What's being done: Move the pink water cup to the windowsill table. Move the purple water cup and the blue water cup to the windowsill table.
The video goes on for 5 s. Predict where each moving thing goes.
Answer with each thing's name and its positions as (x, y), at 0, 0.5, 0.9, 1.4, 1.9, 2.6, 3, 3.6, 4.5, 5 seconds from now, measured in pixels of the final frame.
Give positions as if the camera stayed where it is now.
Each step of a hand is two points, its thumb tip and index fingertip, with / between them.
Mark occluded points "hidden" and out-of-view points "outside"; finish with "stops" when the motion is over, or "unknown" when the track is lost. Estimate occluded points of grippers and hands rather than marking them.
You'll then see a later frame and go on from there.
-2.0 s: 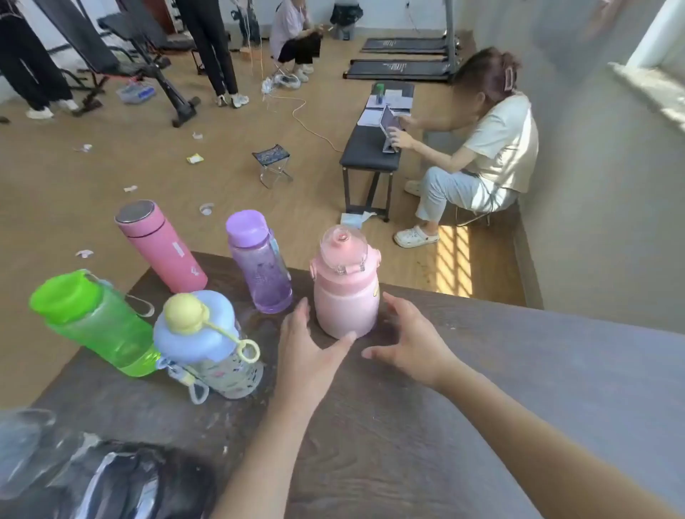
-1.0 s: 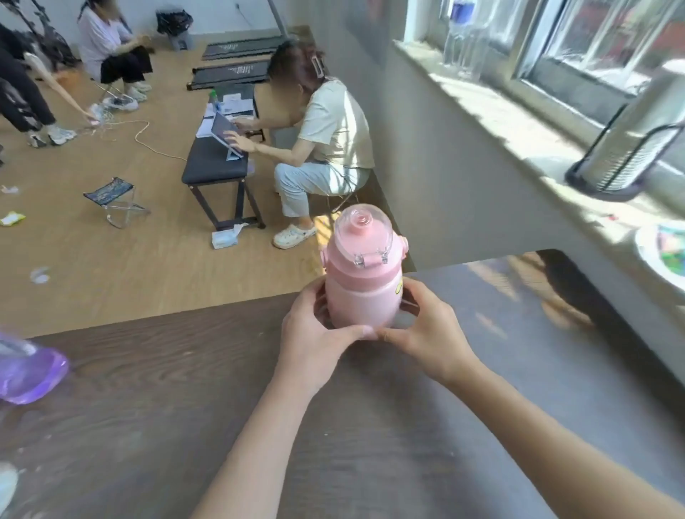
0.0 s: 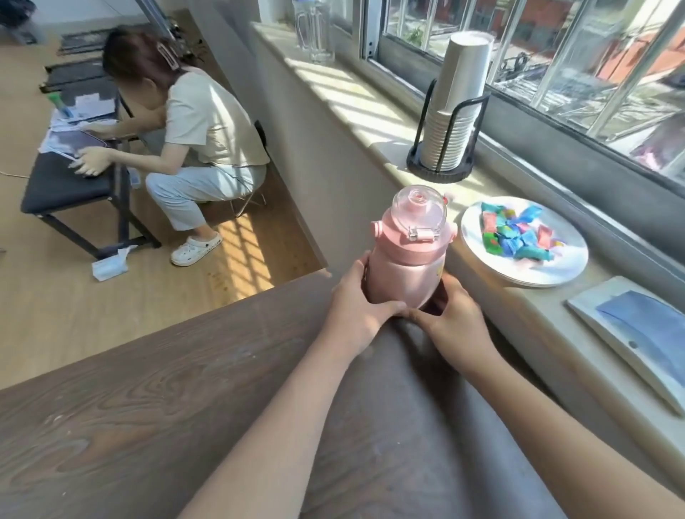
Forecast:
blue-lidded patterned cup with yellow cap: outside outside outside outside outside (367, 317) (495, 319) (480, 330) (478, 345) (478, 345)
translucent purple water cup: outside outside outside outside outside (458, 396) (561, 444) (565, 460) (548, 439) (548, 439)
left hand: (408, 309)/(372, 257) (76, 441)/(47, 440) outside outside outside (396, 411)/(358, 369) (523, 404)/(488, 363) (501, 410)/(465, 357) outside outside
right hand: (396, 312)/(419, 281) (217, 397)/(226, 372) outside outside outside (413, 499)/(451, 460) outside/(570, 505) outside outside outside

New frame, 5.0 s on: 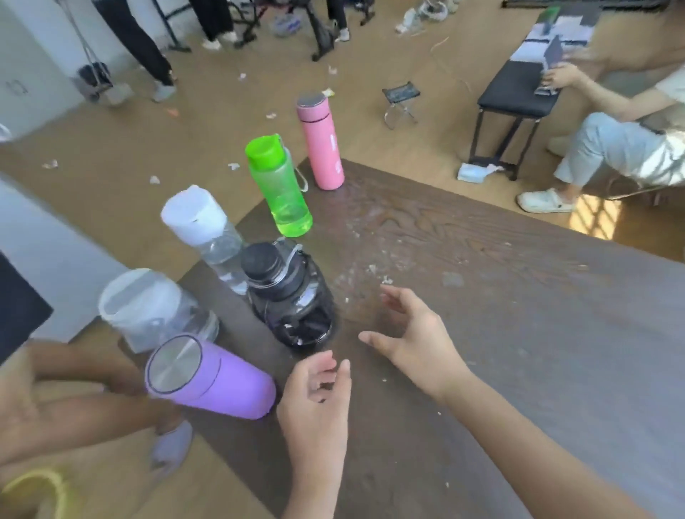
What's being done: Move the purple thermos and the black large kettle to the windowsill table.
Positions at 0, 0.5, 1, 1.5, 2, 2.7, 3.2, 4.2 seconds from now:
purple thermos with steel top: (212, 379) (212, 379) (223, 362) (547, 296) outside outside outside outside
large black kettle bottle: (287, 295) (297, 289) (325, 306) (679, 416) outside outside outside outside
left hand: (344, 364)/(336, 354) (266, 408)/(221, 410) (269, 390)/(243, 375) (550, 353)/(530, 314) outside outside outside outside
right hand: (361, 340)/(380, 288) (284, 354)/(317, 282) (295, 365)/(349, 299) (605, 473)/outside outside unknown

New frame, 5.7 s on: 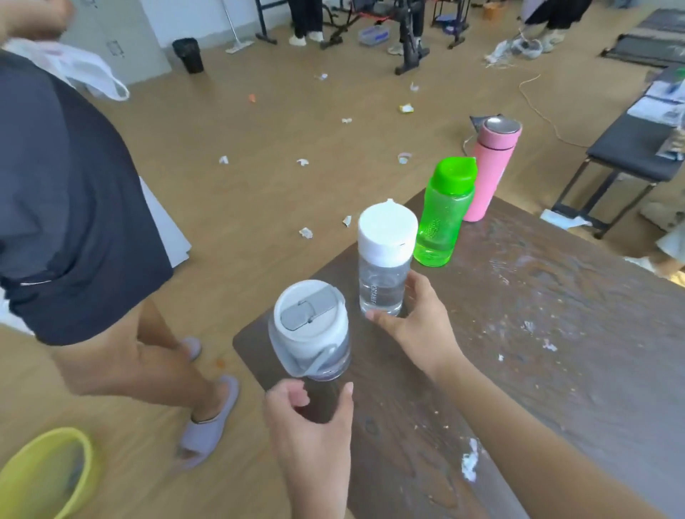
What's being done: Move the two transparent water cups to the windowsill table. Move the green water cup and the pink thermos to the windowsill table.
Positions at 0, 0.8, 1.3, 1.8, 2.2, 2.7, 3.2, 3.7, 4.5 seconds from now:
transparent cup with grey lid and handle: (311, 332) (444, 336) outside outside outside hidden hidden hidden hidden
tall transparent cup with white lid: (385, 260) (595, 358) outside hidden hidden hidden hidden hidden hidden
left hand: (350, 386)/(311, 388) (482, 386)/(445, 354) outside outside outside unknown
right hand: (367, 315)/(398, 274) (535, 398)/(571, 368) outside outside unknown

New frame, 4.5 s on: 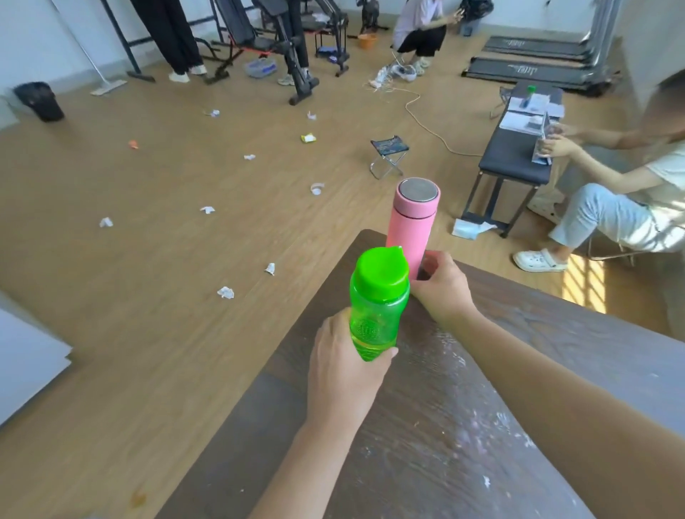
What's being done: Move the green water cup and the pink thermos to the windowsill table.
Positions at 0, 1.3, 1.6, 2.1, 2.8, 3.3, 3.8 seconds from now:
green water cup: (378, 303) outside outside outside outside outside outside
pink thermos with steel top: (411, 225) outside outside hidden hidden hidden hidden
left hand: (394, 352)/(363, 322) outside outside outside outside outside outside
right hand: (396, 283)/(423, 257) outside outside unknown

